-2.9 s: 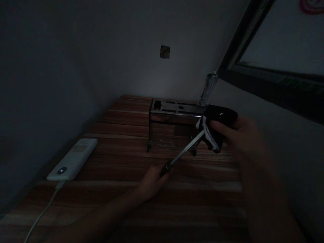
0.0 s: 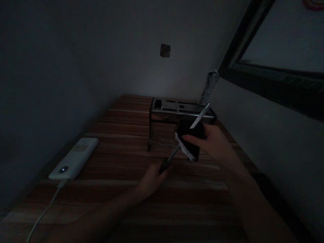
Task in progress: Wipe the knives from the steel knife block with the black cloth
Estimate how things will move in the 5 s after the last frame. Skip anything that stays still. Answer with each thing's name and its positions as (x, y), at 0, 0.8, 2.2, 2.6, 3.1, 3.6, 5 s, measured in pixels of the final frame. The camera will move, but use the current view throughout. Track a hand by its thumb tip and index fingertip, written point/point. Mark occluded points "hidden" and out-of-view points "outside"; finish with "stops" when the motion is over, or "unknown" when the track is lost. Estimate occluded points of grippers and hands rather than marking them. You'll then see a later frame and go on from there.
black-handled sharpening steel: (179, 147) (176, 135) (184, 152) (178, 148) (175, 136) (177, 136) (186, 152)
black cloth with white edge: (190, 139) (169, 154) (221, 120) (189, 140) (169, 154) (171, 154) (228, 123)
left hand: (170, 167)/(168, 174) (166, 167)/(169, 167) (171, 171)/(171, 176) (170, 167)/(169, 173) (165, 167)/(169, 166) (166, 167)/(169, 167) (172, 171)/(173, 173)
right hand: (183, 136)/(183, 131) (164, 155)/(165, 148) (216, 116)/(219, 112) (182, 138)/(183, 132) (164, 157)/(164, 148) (165, 155)/(167, 147) (220, 119)/(223, 115)

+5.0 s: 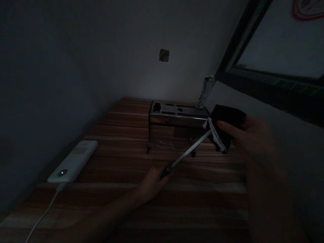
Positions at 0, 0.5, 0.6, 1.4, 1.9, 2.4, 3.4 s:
black-handled sharpening steel: (184, 155) (185, 156) (187, 155) (178, 146) (160, 111) (142, 62) (158, 62)
black cloth with white edge: (224, 126) (238, 119) (249, 116) (192, 167) (184, 168) (182, 174) (183, 176)
left hand: (171, 173)/(172, 176) (171, 174)/(172, 176) (171, 174)/(172, 176) (166, 168)/(165, 164) (132, 133)/(131, 129) (79, 9)/(79, 15) (137, 23)/(136, 22)
right hand: (216, 122)/(220, 119) (231, 113)/(238, 109) (241, 110)/(248, 105) (193, 158)/(189, 155) (185, 164)/(182, 154) (183, 168)/(177, 158) (182, 171)/(177, 161)

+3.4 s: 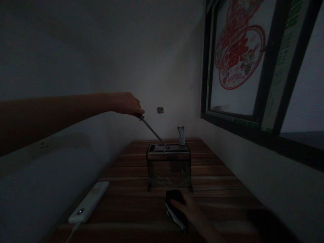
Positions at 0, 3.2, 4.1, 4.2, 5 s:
black-handled sharpening steel: (148, 126) (170, 144) (167, 139) stops
black cloth with white edge: (176, 207) (176, 209) (168, 204) (166, 206) (166, 196)
left hand: (138, 115)/(138, 114) (177, 144)/(180, 141) (161, 193)/(162, 187) (164, 195)/(164, 188) (161, 192)/(163, 188)
right hand: (172, 199)/(172, 193) (171, 202)/(172, 196) (175, 189)/(170, 189) (172, 193)/(170, 190) (170, 183)/(171, 172)

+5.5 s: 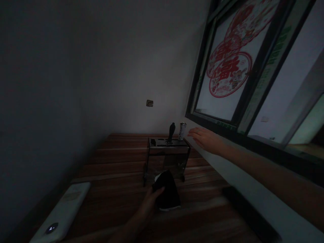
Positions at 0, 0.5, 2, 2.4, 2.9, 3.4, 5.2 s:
black cloth with white edge: (167, 191) (167, 192) (169, 195) (169, 195) (166, 194) (154, 192) (173, 180)
steel cleaver with silver handle: (182, 133) (182, 133) (178, 125) (192, 91) (195, 144) (168, 163) hidden
left hand: (164, 186)/(162, 182) (164, 188)/(163, 185) (165, 189)/(165, 185) (166, 189)/(164, 185) (164, 188)/(162, 184) (153, 189)/(151, 184) (180, 192)/(186, 180)
right hand: (194, 140)/(185, 138) (181, 139)/(175, 142) (185, 111)/(186, 114) (207, 93)/(211, 95) (188, 171)/(191, 174) (164, 187)/(167, 192) unknown

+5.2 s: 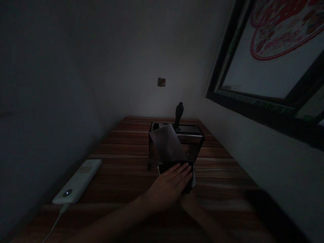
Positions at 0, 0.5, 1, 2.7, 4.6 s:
black cloth with white edge: (177, 173) (178, 175) (175, 169) (176, 171) (172, 168)
left hand: (183, 188)/(193, 176) (184, 196)/(196, 179) (180, 187)/(192, 172) (184, 191)/(194, 176) (180, 186)/(192, 171)

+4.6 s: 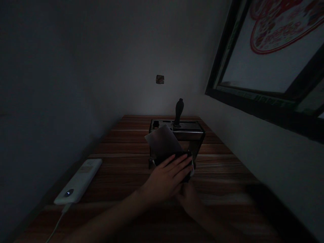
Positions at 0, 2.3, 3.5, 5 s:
black cloth with white edge: (174, 165) (152, 132) (172, 161) (178, 168)
steel cleaver with silver handle: (166, 145) (177, 163) (168, 144) hidden
left hand: (182, 183)/(193, 168) (160, 151)/(167, 133) (180, 179)/(191, 164) (185, 188)/(194, 173)

